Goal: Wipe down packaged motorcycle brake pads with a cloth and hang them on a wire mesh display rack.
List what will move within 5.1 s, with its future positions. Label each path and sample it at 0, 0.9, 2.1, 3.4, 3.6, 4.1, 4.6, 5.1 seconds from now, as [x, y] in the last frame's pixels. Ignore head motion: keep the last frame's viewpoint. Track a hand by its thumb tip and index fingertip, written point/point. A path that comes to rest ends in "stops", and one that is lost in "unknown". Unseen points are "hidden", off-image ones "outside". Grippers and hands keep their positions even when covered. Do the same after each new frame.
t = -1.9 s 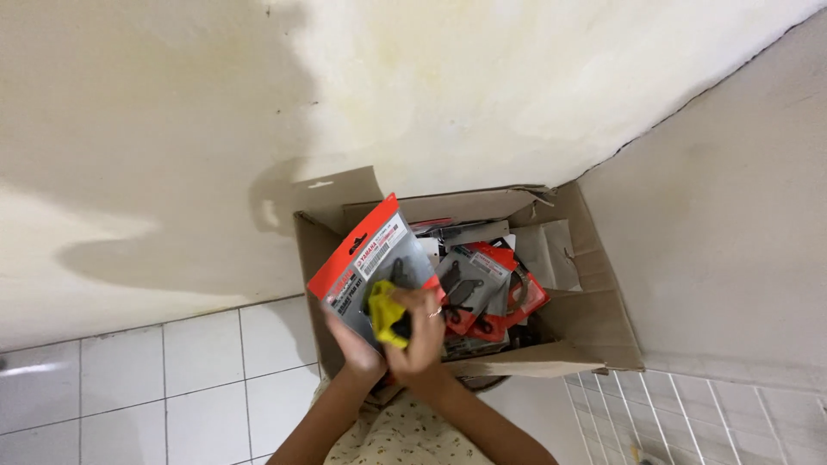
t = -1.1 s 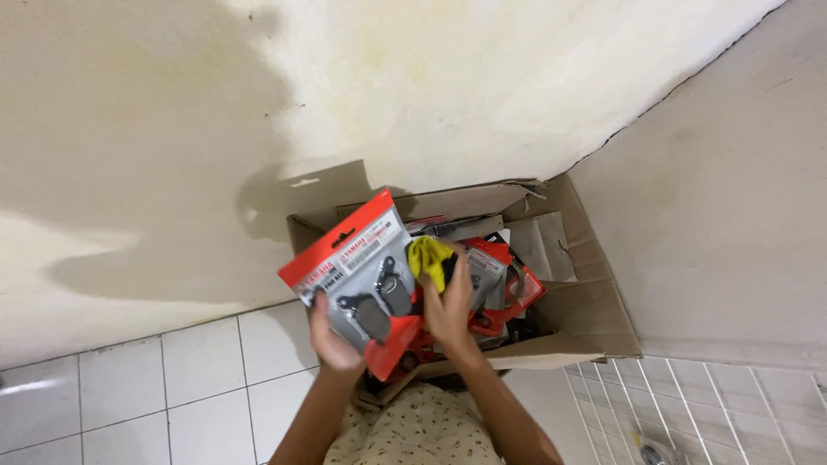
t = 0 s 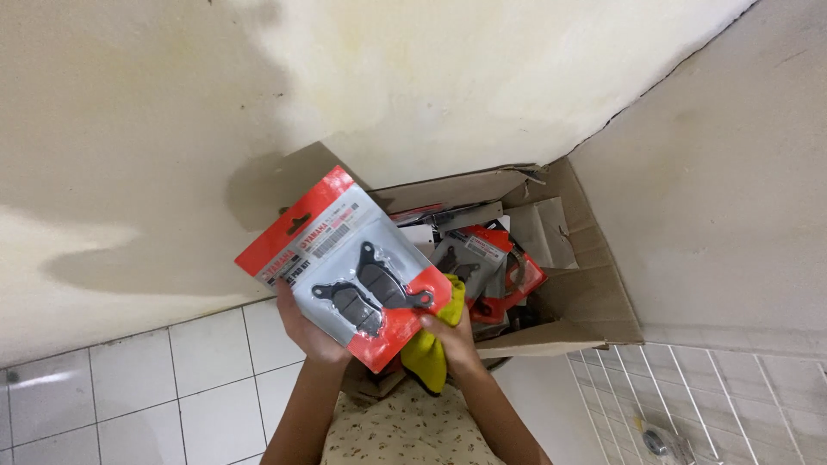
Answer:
Yamaha brake pad pack with beige backing: [346, 271] [308, 278] [330, 272] [324, 264] [330, 264] [331, 269] [332, 266] [368, 261]
yellow and black cloth: [433, 338] [415, 319] [418, 306] [429, 313] [429, 316] [420, 317] [385, 359] [360, 359]
left hand: [276, 281]/[313, 242] [260, 294]/[319, 243] [277, 283]/[340, 238] [270, 278]/[355, 218] [272, 285]/[353, 224] [290, 295]/[355, 228] [274, 303]/[336, 223] [301, 287]/[372, 232]
right hand: [429, 311]/[432, 286] [400, 325]/[402, 300] [429, 310]/[414, 291] [421, 311]/[421, 298] [423, 314]/[426, 297] [417, 312]/[422, 287] [384, 355]/[391, 332] [372, 345]/[387, 309]

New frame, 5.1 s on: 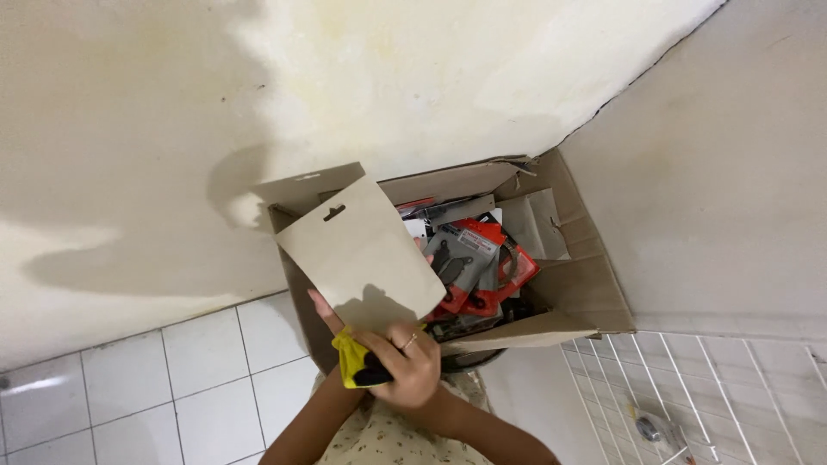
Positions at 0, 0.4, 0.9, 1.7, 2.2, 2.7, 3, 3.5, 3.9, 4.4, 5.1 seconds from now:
Yamaha brake pad pack with beige backing: [363, 262] [365, 252] [377, 273] [383, 299] [350, 296] [352, 286] [325, 265] [411, 297] [377, 294] [379, 280] [385, 294]
yellow and black cloth: [358, 360] [361, 345] [382, 289] [353, 289] [397, 228] [417, 267] [370, 316] [342, 309] [393, 281] [335, 291] [360, 279]
left hand: [296, 291]/[366, 233] [321, 304]/[369, 257] [360, 325]/[386, 294] [358, 314]/[382, 289] [320, 329]/[343, 292] [299, 292]/[344, 263] [288, 291]/[330, 256] [364, 304]/[375, 277] [314, 305]/[361, 270] [363, 291]/[345, 259] [354, 305]/[380, 282]
right hand: [370, 346]/[384, 309] [356, 319]/[374, 301] [376, 282]/[382, 265] [341, 286]/[345, 263] [396, 239]/[403, 207] [400, 304]/[410, 283] [415, 346]/[379, 303] [333, 343]/[310, 300] [386, 294]/[385, 248] [326, 311]/[314, 273] [369, 288]/[356, 249]

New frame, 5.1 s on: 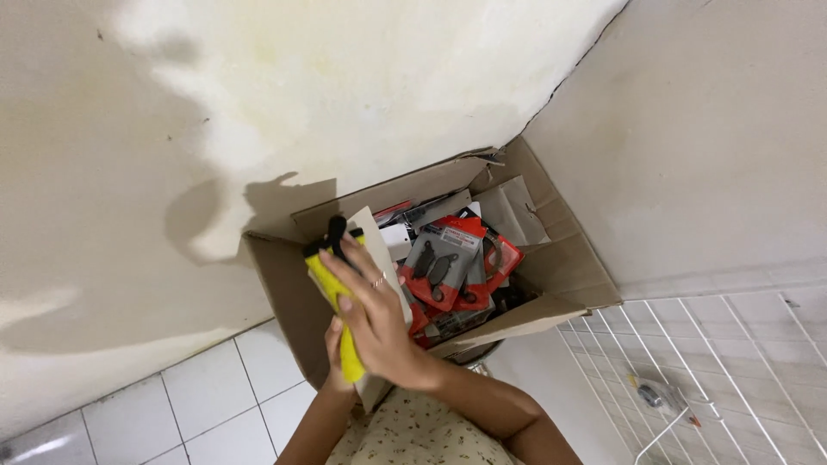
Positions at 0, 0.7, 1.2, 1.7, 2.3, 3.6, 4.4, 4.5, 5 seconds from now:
Yamaha brake pad pack with beige backing: [371, 304] [357, 322] [353, 327] [353, 286] [309, 277] [301, 292] [365, 334] [371, 336] [384, 295]
yellow and black cloth: [336, 292] [328, 301] [372, 285] [308, 339] [312, 338] [353, 313] [356, 302] [375, 320] [341, 328]
left hand: [341, 318]/[364, 292] [313, 340]/[342, 306] [328, 350]/[358, 312] [297, 334]/[316, 289] [259, 321]/[298, 269] [263, 341]/[302, 285] [367, 375]/[381, 322] [374, 383]/[384, 322] [376, 323]/[375, 325]
right hand: [347, 300]/[328, 263] [337, 301]/[313, 274] [389, 286]/[374, 251] [313, 355]/[289, 354] [312, 394]/[301, 368] [351, 321]/[334, 294] [371, 301]/[354, 310] [391, 284]/[381, 299] [346, 310]/[349, 313]

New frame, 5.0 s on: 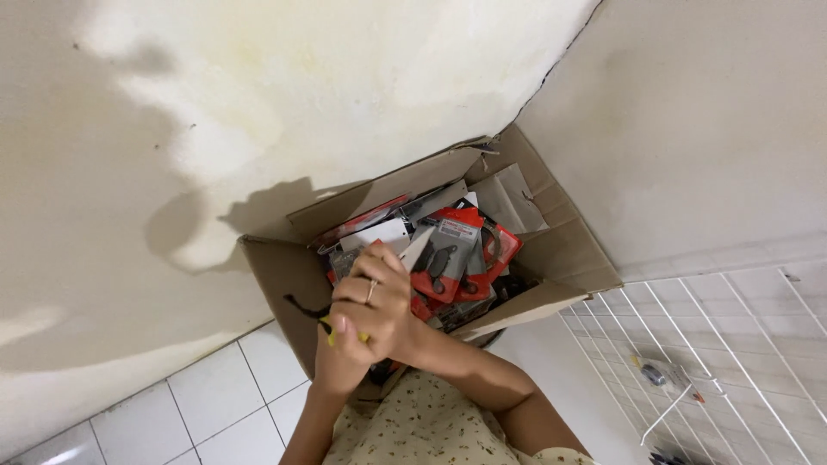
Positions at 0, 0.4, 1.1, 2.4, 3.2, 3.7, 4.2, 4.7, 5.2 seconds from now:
Yamaha brake pad pack with beige backing: [380, 292] [368, 302] [366, 300] [379, 322] [375, 298] [383, 315] [375, 327] [382, 341] [357, 344]
yellow and black cloth: [333, 328] [354, 308] [376, 287] [385, 305] [417, 272] [408, 277] [395, 287] [399, 300] [382, 297]
left hand: [373, 321]/[372, 323] [361, 325]/[360, 320] [364, 318]/[364, 307] [381, 327]/[376, 339] [359, 327]/[363, 328] [380, 318]/[382, 297] [369, 330]/[371, 311] [373, 338]/[376, 322] [352, 352]/[354, 347]
right hand: [337, 309]/[342, 312] [366, 267]/[359, 282] [395, 250]/[373, 268] [413, 267]/[394, 283] [451, 221]/[410, 243] [446, 219]/[413, 256] [431, 237]/[399, 275] [443, 244]/[408, 285] [397, 259]/[384, 260]

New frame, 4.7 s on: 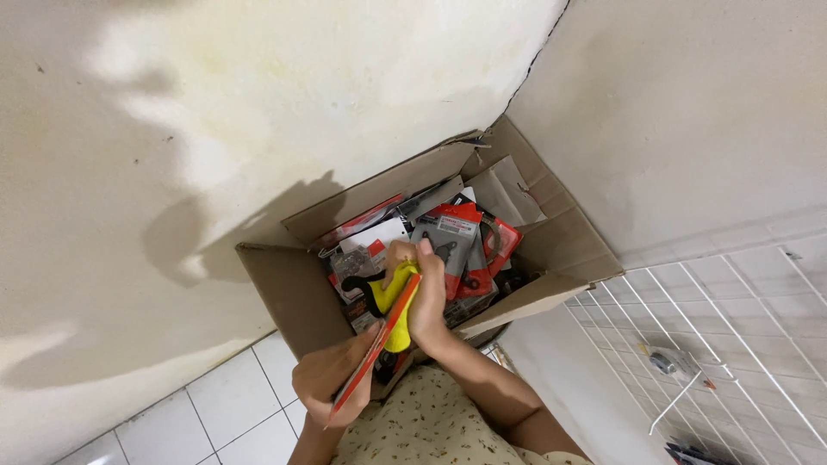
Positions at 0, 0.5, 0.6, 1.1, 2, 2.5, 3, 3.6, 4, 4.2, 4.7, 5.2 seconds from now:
Yamaha brake pad pack with beige backing: [376, 345] [352, 348] [339, 344] [363, 347] [387, 325] [388, 335] [366, 329] [366, 336] [371, 312] [367, 317] [375, 336] [359, 346]
yellow and black cloth: [392, 302] [378, 300] [377, 310] [397, 304] [417, 308] [398, 315] [390, 291] [386, 325] [410, 266] [399, 277] [401, 276] [387, 287]
left hand: [367, 342]/[369, 326] [348, 357]/[349, 352] [343, 355]/[343, 351] [343, 366]/[342, 350] [377, 351]/[393, 315] [383, 348]/[378, 350] [352, 362]/[345, 367] [380, 347]/[367, 337] [355, 348]/[350, 345] [350, 339]/[341, 334] [377, 332]/[382, 313] [366, 336]/[366, 327]
right hand: [431, 244]/[400, 287] [390, 261]/[378, 262] [386, 257]/[365, 264] [404, 267]/[392, 275] [437, 285]/[426, 283] [424, 273]/[413, 291] [417, 255]/[397, 272] [389, 275]/[390, 293] [426, 223]/[406, 249] [419, 230]/[399, 259] [418, 225]/[395, 259] [409, 230]/[389, 274]

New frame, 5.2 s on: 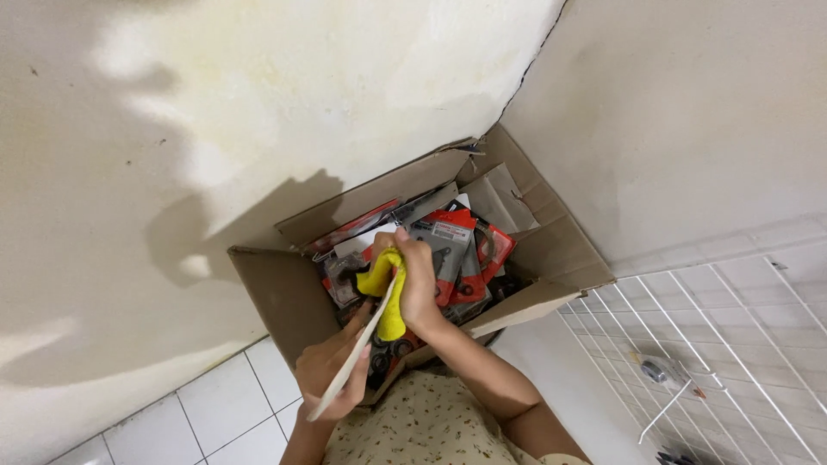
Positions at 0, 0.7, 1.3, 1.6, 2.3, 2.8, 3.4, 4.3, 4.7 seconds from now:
Yamaha brake pad pack with beige backing: [357, 349] [299, 346] [322, 290] [347, 300] [352, 309] [374, 320] [372, 326] [345, 315] [359, 311]
yellow and black cloth: [385, 291] [392, 308] [386, 325] [379, 300] [333, 291] [313, 293] [353, 249] [384, 270] [308, 343]
left hand: [364, 339]/[364, 330] [298, 378]/[278, 364] [265, 346]/[289, 291] [266, 347]/[315, 280] [284, 318]/[328, 280] [306, 308]/[351, 282] [315, 322]/[352, 298] [272, 305]/[314, 270] [275, 317]/[309, 284]
right hand: [407, 234]/[387, 277] [397, 260]/[391, 270] [387, 276]/[382, 278] [377, 264]/[383, 269] [331, 325]/[318, 290] [314, 324]/[293, 295] [349, 288]/[331, 250] [385, 301]/[375, 269] [316, 380]/[291, 347]

